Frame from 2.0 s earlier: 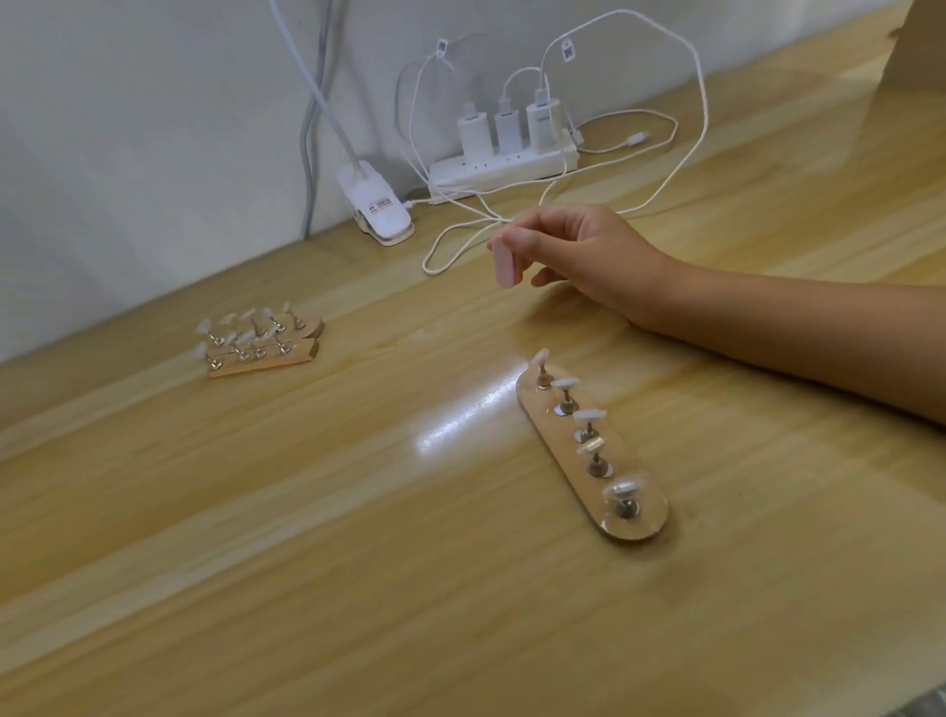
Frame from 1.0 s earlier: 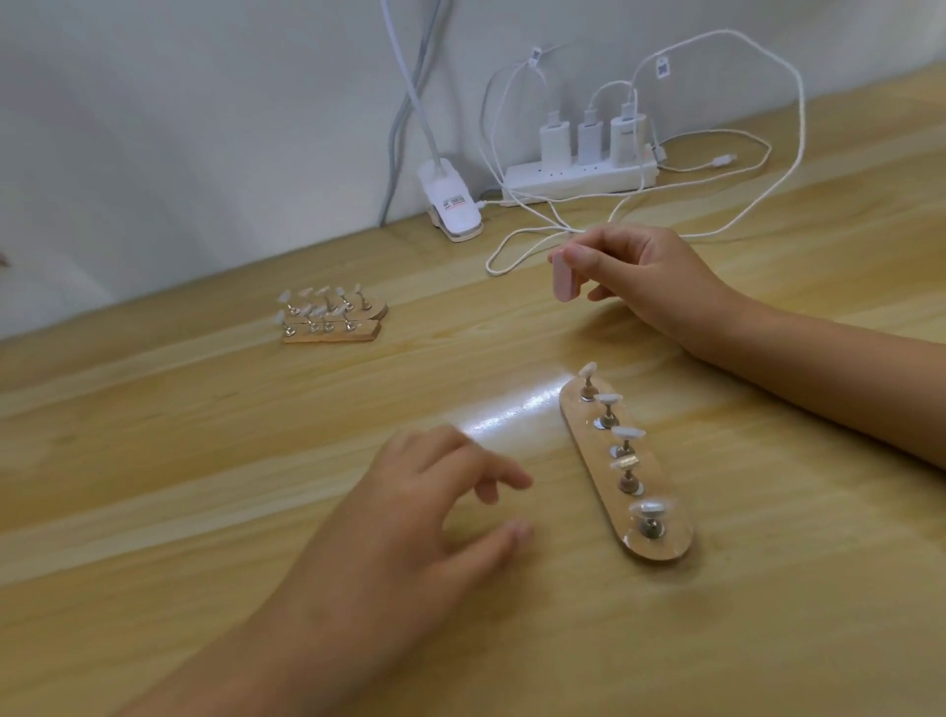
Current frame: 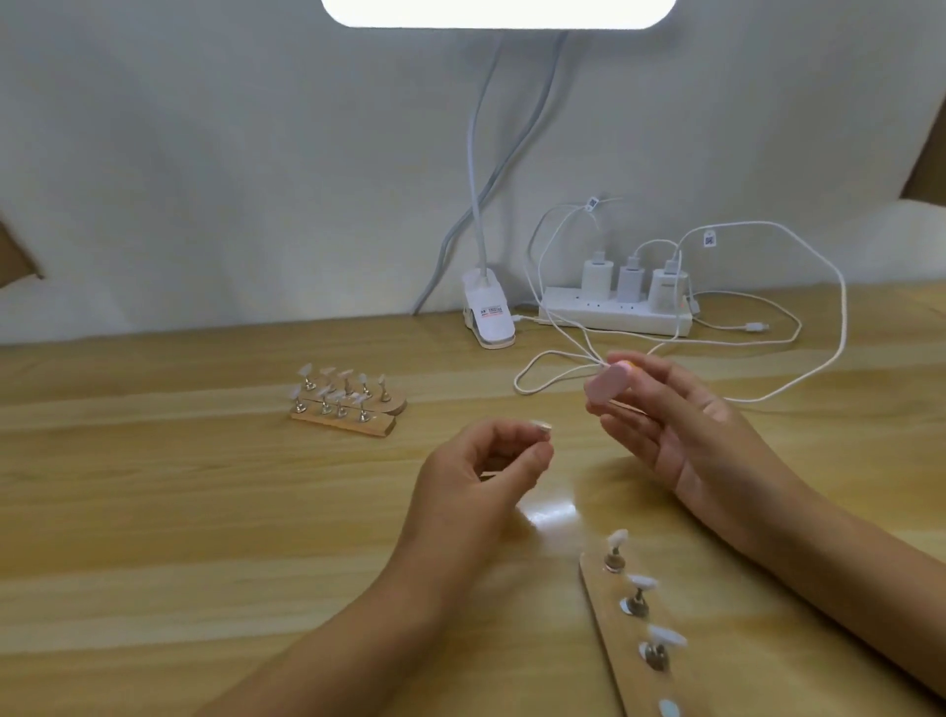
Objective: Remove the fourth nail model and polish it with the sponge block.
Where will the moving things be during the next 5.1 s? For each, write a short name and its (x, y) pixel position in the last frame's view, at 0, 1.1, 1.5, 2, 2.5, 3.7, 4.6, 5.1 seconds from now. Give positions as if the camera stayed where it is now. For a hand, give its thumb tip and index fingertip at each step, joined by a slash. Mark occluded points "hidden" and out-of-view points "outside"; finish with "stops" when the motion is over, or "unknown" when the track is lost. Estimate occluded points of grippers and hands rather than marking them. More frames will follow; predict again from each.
orange and pink sponge block: (608, 383) (564, 447) (568, 444) (573, 440) (566, 451) (566, 457) (570, 441) (563, 454)
translucent nail model on metal stand: (542, 430) (555, 459) (556, 460) (559, 458) (556, 459) (547, 457) (542, 447) (548, 462)
left hand: (555, 453)/(555, 441) (558, 470)/(556, 479) (557, 469)/(555, 480) (558, 472)/(560, 483) (559, 470)/(559, 483) (555, 465)/(547, 476) (547, 461)/(543, 471) (557, 464)/(549, 477)
right hand: (636, 373)/(608, 349) (578, 463)/(556, 434) (580, 454)/(556, 431) (580, 448)/(562, 423) (567, 457)/(552, 431) (564, 463)/(552, 436) (572, 454)/(560, 430) (555, 462)/(546, 434)

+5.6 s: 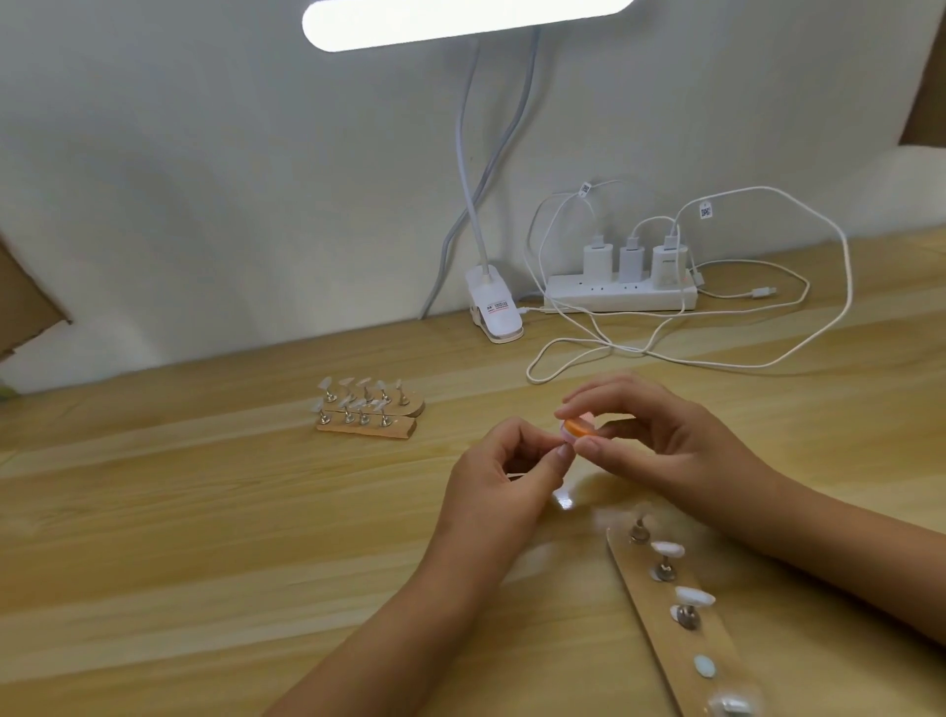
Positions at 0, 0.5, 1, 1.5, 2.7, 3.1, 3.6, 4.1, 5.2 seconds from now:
orange and pink sponge block: (576, 430) (573, 436) (599, 395) (593, 400) (584, 430) (596, 400) (587, 416) (591, 415) (584, 412)
translucent nail model on metal stand: (563, 438) (561, 430) (558, 423) (564, 430) (574, 465) (573, 438) (560, 421) (566, 432) (567, 435)
left hand: (575, 447)/(568, 463) (575, 444)/(568, 458) (565, 441)/(570, 431) (568, 441)/(577, 446) (575, 456)/(584, 475) (575, 446)/(581, 459) (565, 438)/(566, 432) (570, 446)/(569, 451) (570, 446)/(568, 450)
right hand: (580, 446)/(561, 420) (570, 455)/(554, 427) (596, 418)/(580, 367) (599, 436)/(595, 371) (596, 458)/(584, 430) (585, 426)/(584, 380) (594, 430)/(579, 408) (599, 416)/(580, 405) (599, 418)/(566, 396)

